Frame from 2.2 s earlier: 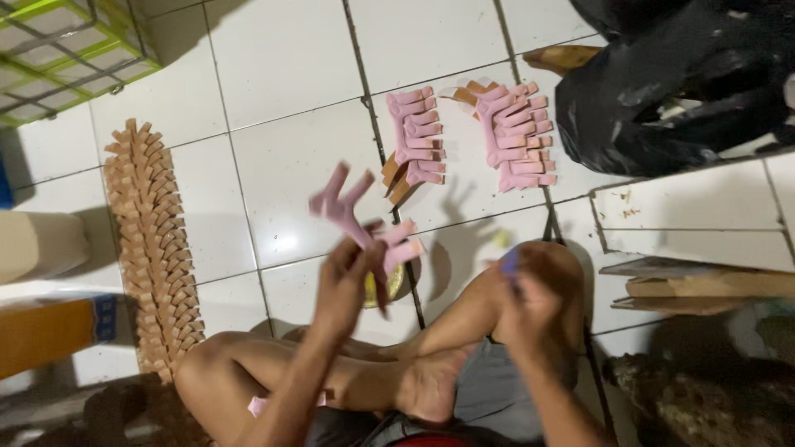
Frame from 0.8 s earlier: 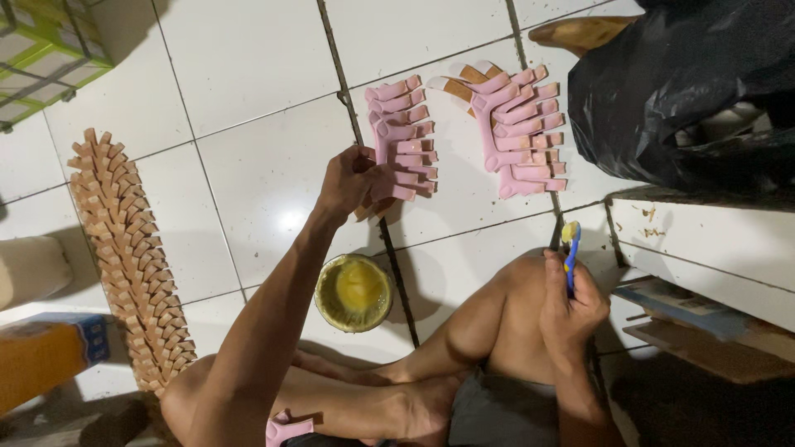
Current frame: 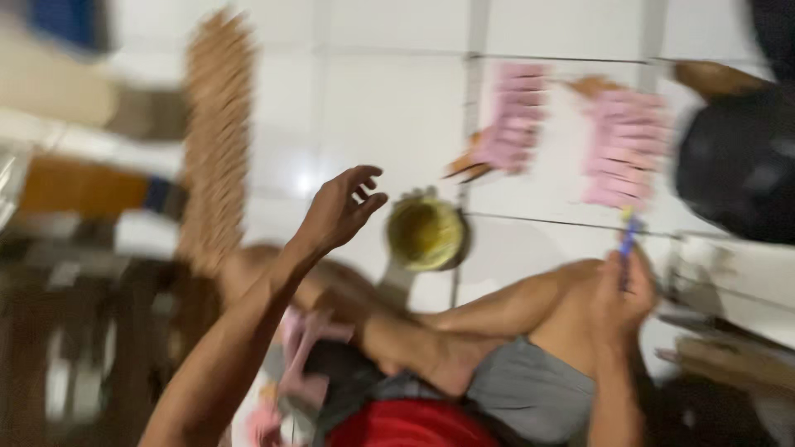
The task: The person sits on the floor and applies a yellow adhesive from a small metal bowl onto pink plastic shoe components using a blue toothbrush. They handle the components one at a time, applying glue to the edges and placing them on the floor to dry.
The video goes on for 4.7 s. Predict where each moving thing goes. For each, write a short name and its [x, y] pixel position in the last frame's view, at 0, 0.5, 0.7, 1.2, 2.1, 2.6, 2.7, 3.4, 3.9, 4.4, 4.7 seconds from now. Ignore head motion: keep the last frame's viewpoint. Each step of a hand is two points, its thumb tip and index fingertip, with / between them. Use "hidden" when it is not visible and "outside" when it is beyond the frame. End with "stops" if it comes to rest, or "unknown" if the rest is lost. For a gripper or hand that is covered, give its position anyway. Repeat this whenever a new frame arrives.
blue toothbrush: [626, 246] [455, 230] [445, 248] [484, 297] [454, 230] [598, 270] [515, 291] [465, 258] [450, 283] [457, 288] [496, 284]
pink sandal strap pair: [302, 351] [323, 347] [324, 321] [402, 299] [325, 316] [369, 339] [373, 352] [365, 358] [363, 328] [370, 329] [361, 323]
left hand: [382, 199]/[376, 177] [335, 348]/[306, 322] [346, 308]/[343, 293] [393, 269]/[406, 243] [312, 285]/[322, 274] [380, 301]/[380, 276] [389, 310]/[392, 281] [381, 313]/[402, 287] [372, 280]/[387, 255] [375, 282]/[386, 250] [377, 279]/[378, 245]
right hand: [613, 255]/[620, 238] [456, 254]/[455, 236] [448, 272]/[440, 267] [447, 310]/[465, 288] [462, 237]/[458, 228] [609, 295]/[602, 278] [533, 317]/[534, 297] [482, 288]/[478, 260] [472, 307]/[465, 282] [484, 306]/[477, 280] [508, 301]/[503, 273]

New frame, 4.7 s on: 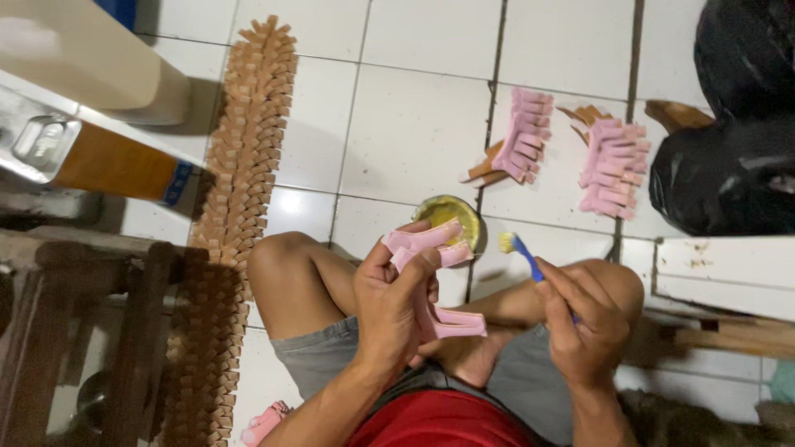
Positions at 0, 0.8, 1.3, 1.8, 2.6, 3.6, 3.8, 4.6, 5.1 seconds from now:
blue toothbrush: [532, 262] [500, 282] [544, 231] [505, 285] [482, 265] [616, 241] [513, 277] [499, 278] [502, 282]
pink sandal strap pair: [425, 286] [426, 267] [421, 277] [425, 268] [399, 258] [369, 250] [402, 247] stops
left hand: [430, 252]/[427, 225] [419, 227]/[422, 205] [423, 241]/[432, 217] [415, 229]/[423, 199] [435, 287]/[438, 278] [407, 282]/[407, 253] [443, 296]/[449, 263] [439, 282]/[441, 242] [444, 282]/[446, 244]
right hand: [543, 277]/[539, 252] [490, 295]/[489, 274] [548, 255]/[547, 235] [470, 290]/[475, 289] [457, 284]/[458, 279] [609, 278]/[603, 264] [533, 299]/[531, 280] [522, 296]/[517, 274] [531, 296]/[524, 272]

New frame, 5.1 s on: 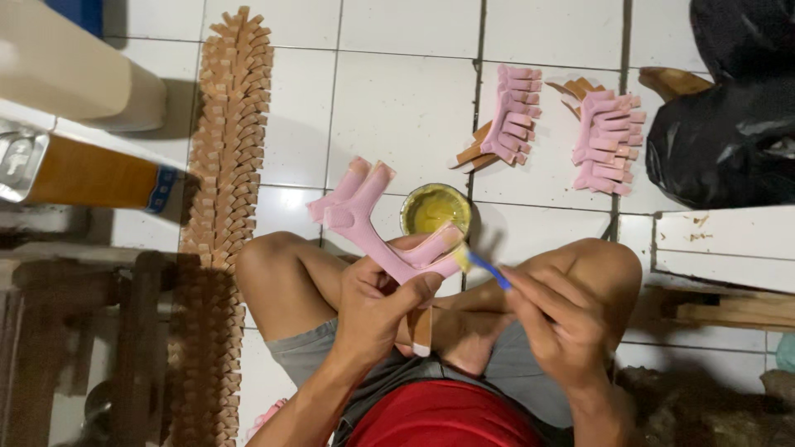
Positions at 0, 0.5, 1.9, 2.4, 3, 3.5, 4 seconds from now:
blue toothbrush: [492, 271] [620, 231] [549, 196] [546, 194] [542, 194] [539, 183] [399, 208]
pink sandal strap pair: [380, 246] [400, 212] [492, 109] [491, 109] [485, 116] [500, 121] [500, 121]
left hand: [433, 276]/[434, 235] [387, 238]/[408, 215] [462, 129]/[464, 119] [465, 124]/[462, 118] [465, 129]/[457, 120] [366, 178]/[359, 156] [230, 364]/[218, 355]
right hand: [522, 284]/[514, 260] [623, 257]/[626, 243] [550, 216]/[554, 203] [547, 215]/[551, 202] [544, 214]/[547, 203] [545, 203]/[545, 193] [415, 222]/[405, 211]

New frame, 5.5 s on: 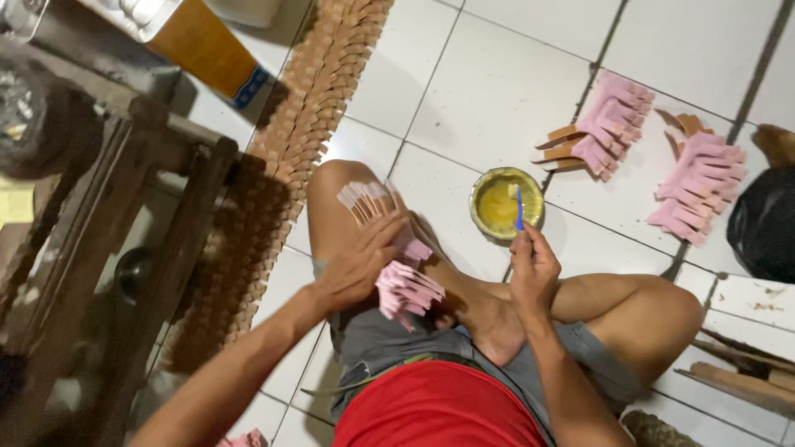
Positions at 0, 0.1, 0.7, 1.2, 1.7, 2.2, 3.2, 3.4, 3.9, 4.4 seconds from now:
blue toothbrush: [519, 212] [514, 213] [497, 213] [508, 212] [509, 221] [535, 243] [542, 282] [534, 270] [510, 218] [734, 258]
stack of pink sandal straps: [397, 263] [388, 272] [365, 266] [364, 262] [362, 286] [376, 259] stops
pink sandal strap pair: hidden hidden hidden hidden [353, 272] [454, 267] [469, 229] [464, 229] [374, 246] [462, 264]
left hand: [392, 261]/[400, 247] [377, 270]/[391, 254] [361, 307]/[360, 269] [360, 279]/[347, 266] [348, 294]/[341, 287] [462, 289]/[471, 260] [458, 186]/[474, 173] [449, 192]/[467, 173] [366, 213]/[359, 188] [471, 227]/[476, 215]
right hand: [521, 236]/[518, 223] [518, 237]/[514, 223] [501, 236]/[496, 224] [512, 236]/[507, 225] [511, 245]/[504, 232] [501, 258]/[506, 251] [510, 280]/[510, 293] [507, 276]/[505, 290] [517, 226]/[515, 228] [720, 297]/[717, 282]

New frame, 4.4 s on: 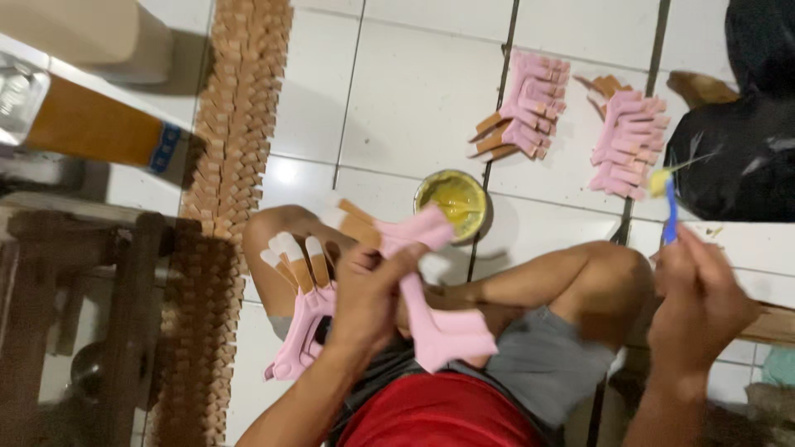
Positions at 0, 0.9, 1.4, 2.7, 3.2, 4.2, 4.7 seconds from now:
blue toothbrush: [671, 214] [530, 243] [519, 245] [542, 255] [504, 234] [519, 259] [563, 222]
pink sandal strap pair: [416, 286] [447, 301] [450, 311] [436, 264] [393, 242] [387, 240] [385, 225]
left hand: [415, 247]/[418, 232] [441, 239]/[462, 227] [456, 249]/[473, 243] [416, 204]/[432, 179] [449, 270]/[456, 242] [451, 264]/[451, 221] [437, 253]/[438, 221]
right hand: [666, 254]/[660, 239] [545, 271]/[543, 245] [541, 256]/[534, 235] [523, 275]/[520, 253] [519, 266]/[515, 236] [545, 275]/[531, 253] [574, 244]/[571, 219]

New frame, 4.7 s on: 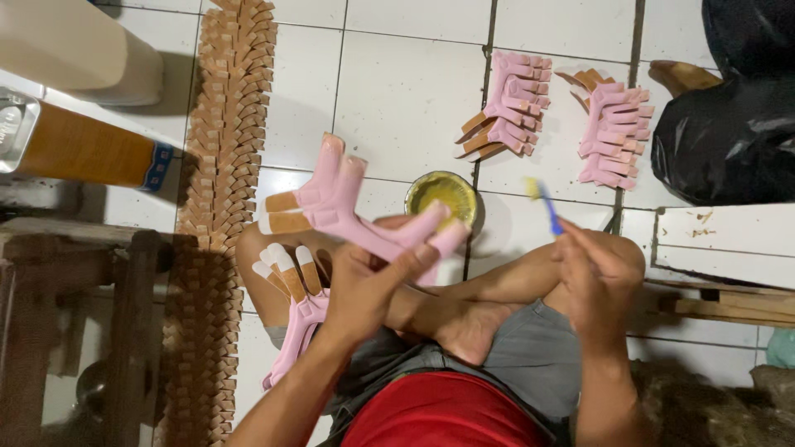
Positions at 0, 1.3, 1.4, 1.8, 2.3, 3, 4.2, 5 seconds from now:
blue toothbrush: [551, 216] [600, 232] [600, 229] [584, 211] [447, 205] [456, 257] [453, 213] [506, 248]
stack of pink sandal straps: [299, 323] [299, 323] [299, 323] [299, 323] [333, 305] [300, 329] stops
pink sandal strap pair: [365, 228] [432, 80] stops
pink sandal strap pair: hidden hidden hidden hidden hidden [348, 268] [335, 263] [428, 299]
left hand: [426, 254]/[426, 222] [427, 105]/[409, 94] [422, 109]/[404, 87] [311, 245]/[304, 213] [326, 326]/[307, 315] [368, 269]/[363, 259] [305, 238]/[317, 232] [434, 271]/[435, 242]
right hand: [564, 237]/[560, 213] [602, 253]/[602, 246] [602, 249]/[601, 242] [585, 233]/[584, 220] [461, 223]/[456, 210] [444, 286]/[442, 270] [468, 220]/[464, 215] [523, 268]/[518, 245]

